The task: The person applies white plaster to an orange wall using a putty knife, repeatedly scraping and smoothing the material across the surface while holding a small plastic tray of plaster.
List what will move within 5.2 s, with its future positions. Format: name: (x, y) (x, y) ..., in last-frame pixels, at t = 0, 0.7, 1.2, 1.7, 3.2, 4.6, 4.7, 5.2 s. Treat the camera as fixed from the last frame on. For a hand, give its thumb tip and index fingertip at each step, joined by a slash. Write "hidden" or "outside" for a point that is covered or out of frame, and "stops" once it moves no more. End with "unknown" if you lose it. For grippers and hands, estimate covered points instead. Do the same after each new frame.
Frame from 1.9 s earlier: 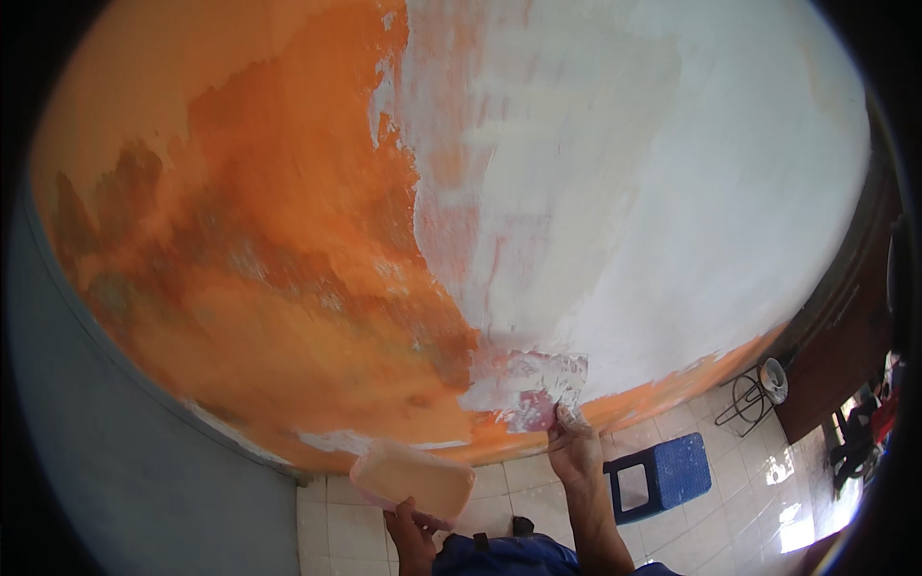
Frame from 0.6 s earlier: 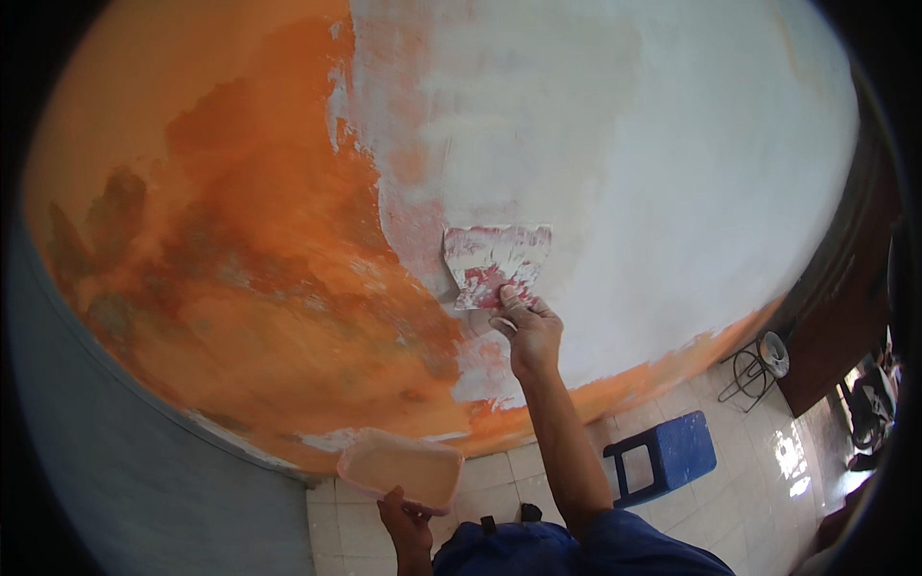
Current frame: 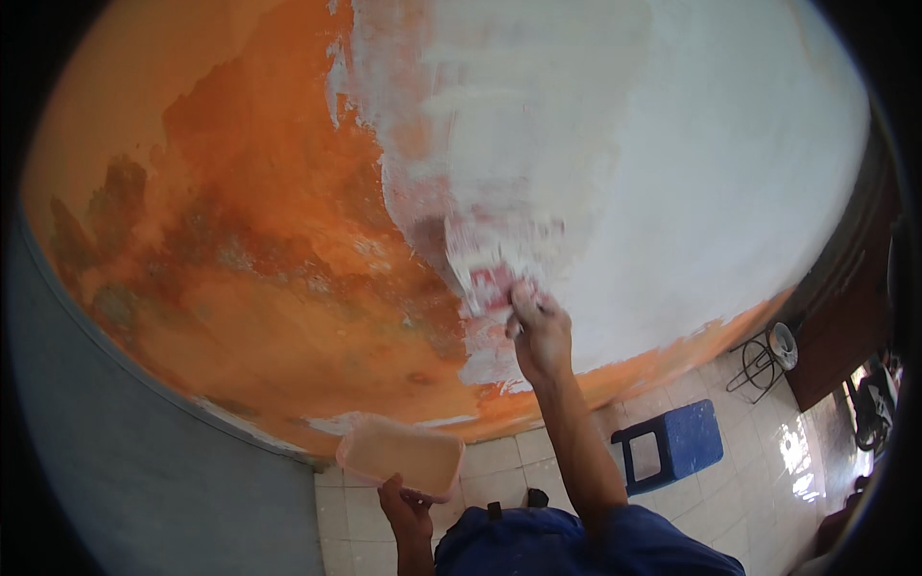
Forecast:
plaster-covered red putty knife: (494, 265) (489, 257) (526, 367) (527, 361) (511, 384) (532, 398) (532, 405) (497, 267)
right hand: (516, 293)/(514, 296) (514, 286)/(513, 292) (532, 377)/(527, 376) (530, 373)/(525, 368) (520, 396)/(517, 397) (540, 404)/(542, 402) (539, 413)/(540, 411) (514, 291)/(511, 295)

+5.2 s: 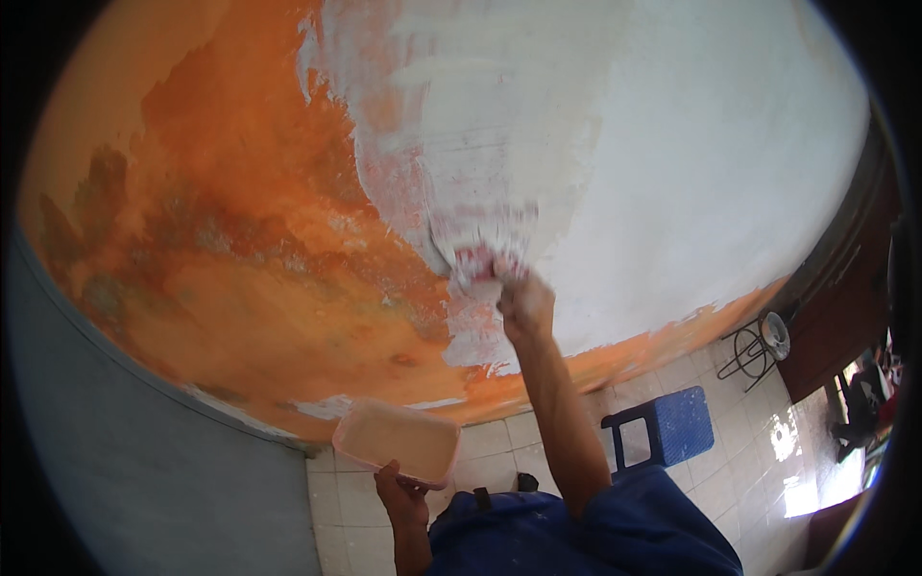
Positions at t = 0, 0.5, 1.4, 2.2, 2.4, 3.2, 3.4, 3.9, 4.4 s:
pink plastic plaster tray: (398, 442) (396, 445) (445, 437) (477, 452) (477, 453) (473, 462) (471, 463) (477, 463) (483, 470)
plaster-covered red putty knife: (486, 248) (496, 276) (533, 393) (474, 427) (471, 427) (452, 440) (453, 443) (470, 449) (505, 442)
left hand: (389, 462)/(392, 447) (387, 464)/(391, 450) (436, 463)/(427, 430) (468, 481)/(449, 440) (470, 481)/(450, 443) (468, 491)/(449, 449) (465, 490)/(449, 452) (469, 494)/(451, 451) (467, 494)/(456, 455)
right hand: (502, 272)/(500, 276) (512, 306)/(513, 312) (565, 382)/(557, 380) (494, 423)/(492, 407) (490, 429)/(486, 411) (465, 446)/(464, 421) (462, 449)/(460, 432) (482, 436)/(480, 433) (524, 416)/(517, 417)

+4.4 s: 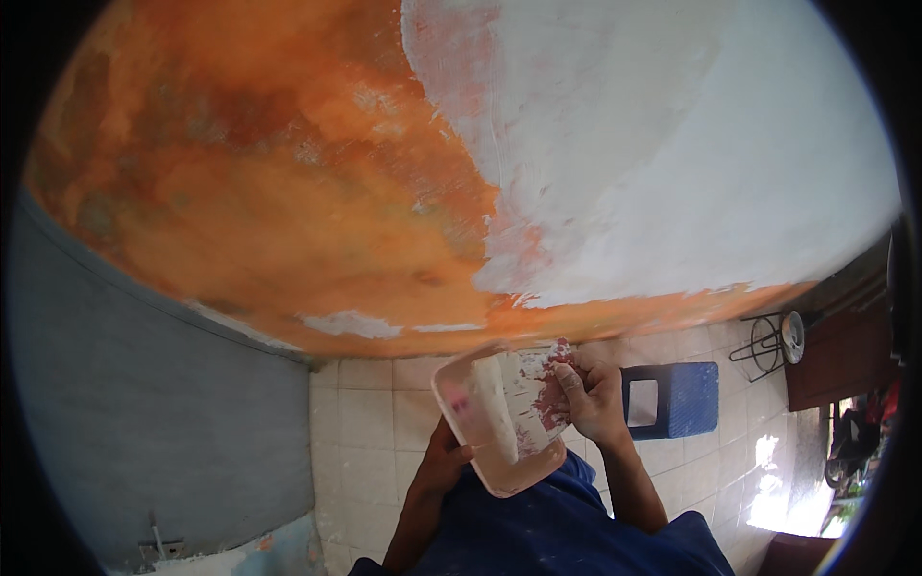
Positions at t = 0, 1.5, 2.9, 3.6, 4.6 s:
pink plastic plaster tray: (497, 419) (446, 388) (413, 462) (416, 454) (407, 457)
plaster-covered red putty knife: (530, 395) (526, 318) (523, 364) (553, 325) (521, 325)
left hand: (477, 447)/(469, 396) (435, 412)/(437, 384) (405, 492)/(407, 454) (408, 484)/(414, 446) (399, 485)/(405, 450)
right hand: (557, 368)/(547, 367) (532, 330)/(526, 320) (528, 376)/(522, 364) (587, 344)/(575, 329) (542, 333)/(529, 326)

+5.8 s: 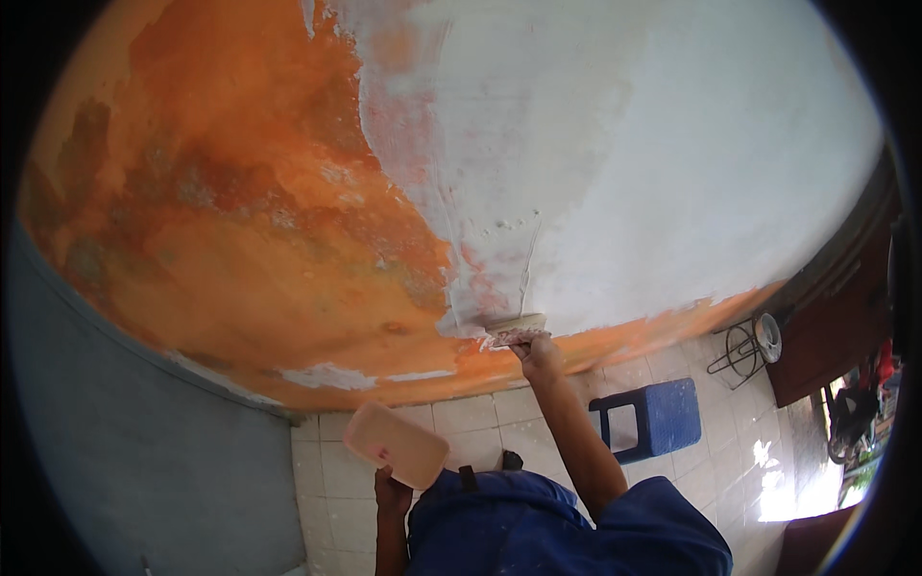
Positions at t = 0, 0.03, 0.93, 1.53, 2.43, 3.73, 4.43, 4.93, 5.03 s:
pink plastic plaster tray: (396, 445) (396, 446) (400, 448) (390, 444) (380, 440) (373, 436) (366, 434) (352, 437) (355, 436)
plaster-covered red putty knife: (516, 330) (516, 328) (559, 255) (581, 281) (573, 196) (462, 274) (456, 252) (494, 294) (521, 245)
left hand: (390, 469)/(395, 443) (389, 470)/(394, 443) (394, 466)/(399, 442) (380, 465)/(388, 440) (370, 461)/(374, 434) (362, 457)/(368, 432) (351, 453)/(361, 430) stops
right hand: (522, 335)/(521, 328) (524, 331)/(523, 325) (588, 281)/(580, 267) (565, 262)/(585, 236) (563, 236)/(558, 214) (456, 309)/(445, 288) (446, 291)/(436, 271) (488, 336)/(484, 321) (505, 288)/(496, 271)

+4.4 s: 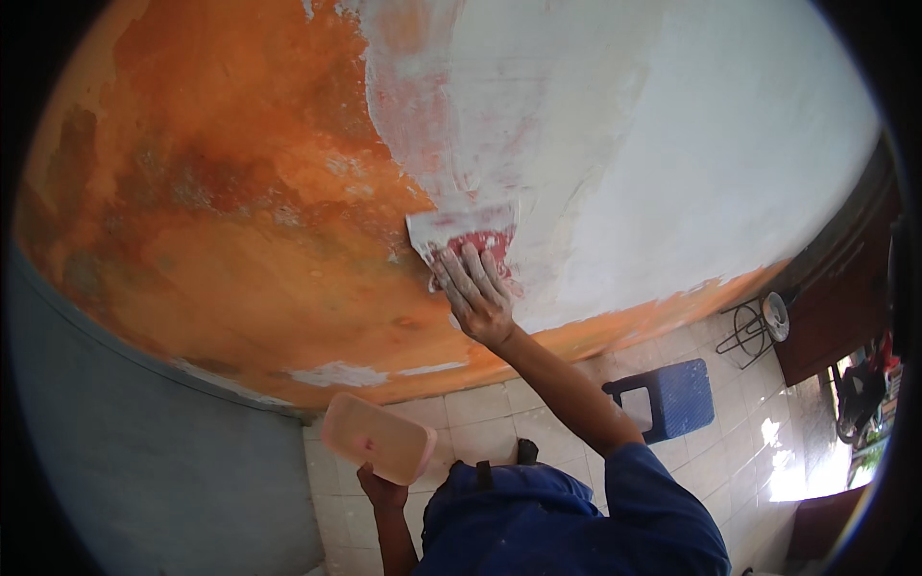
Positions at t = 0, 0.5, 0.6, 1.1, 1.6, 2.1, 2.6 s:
plaster-covered red putty knife: (465, 245) (509, 289) (537, 234) (506, 335) (560, 253) (528, 343) (509, 333)
right hand: (457, 287)/(445, 266) (504, 333)/(500, 318) (522, 282)/(511, 264) (508, 364)/(500, 353) (552, 286)/(539, 269) (541, 351)/(538, 340) (509, 335)/(505, 327)

